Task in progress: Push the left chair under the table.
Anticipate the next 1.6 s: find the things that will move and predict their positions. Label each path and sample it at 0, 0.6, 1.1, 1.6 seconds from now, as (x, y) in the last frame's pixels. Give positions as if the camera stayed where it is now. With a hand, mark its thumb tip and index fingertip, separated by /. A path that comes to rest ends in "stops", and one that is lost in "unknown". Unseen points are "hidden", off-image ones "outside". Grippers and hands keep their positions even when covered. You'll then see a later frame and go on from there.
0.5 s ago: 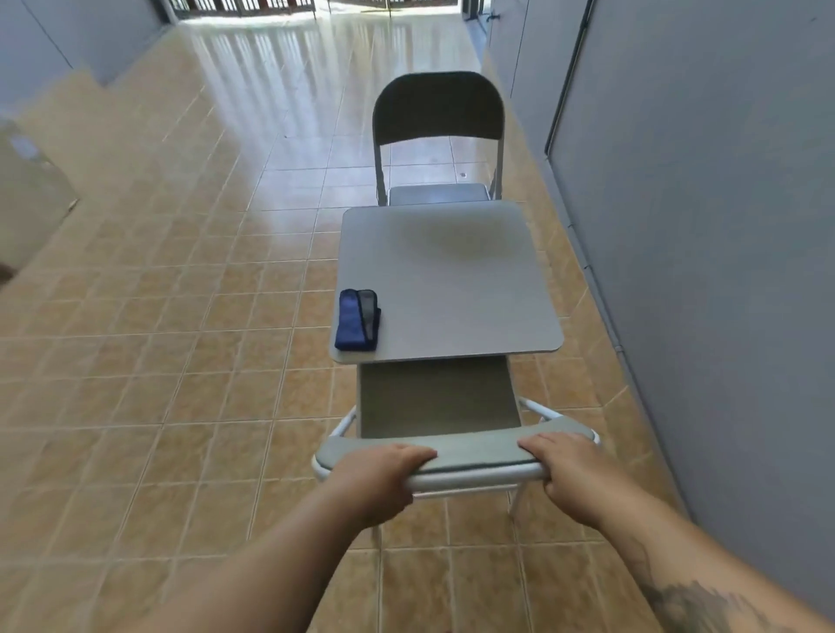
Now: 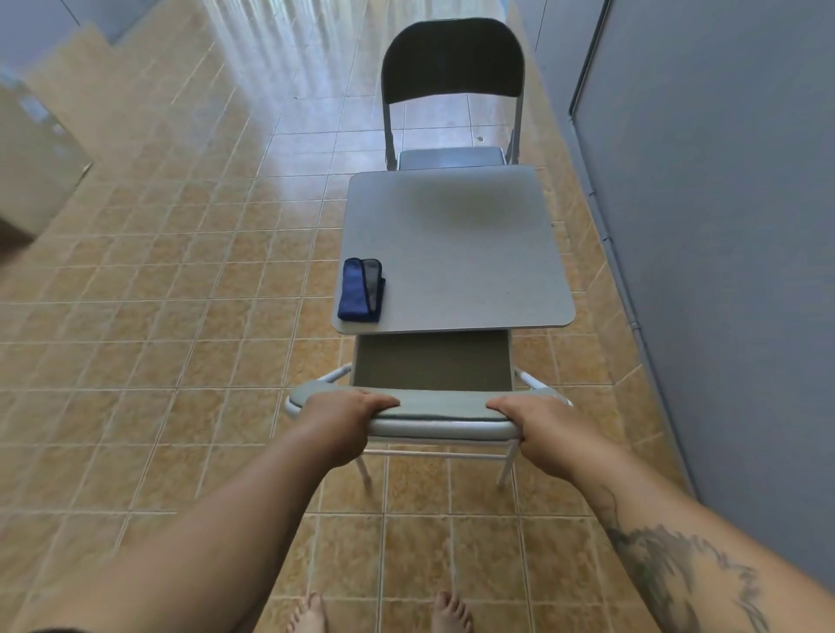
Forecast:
left hand: (351, 424)/(402, 393) (359, 405)/(406, 382) (364, 411)/(409, 386) (371, 409)/(416, 384)
right hand: (533, 428)/(487, 411) (540, 415)/(486, 386) (538, 419)/(488, 397) (533, 415)/(492, 387)

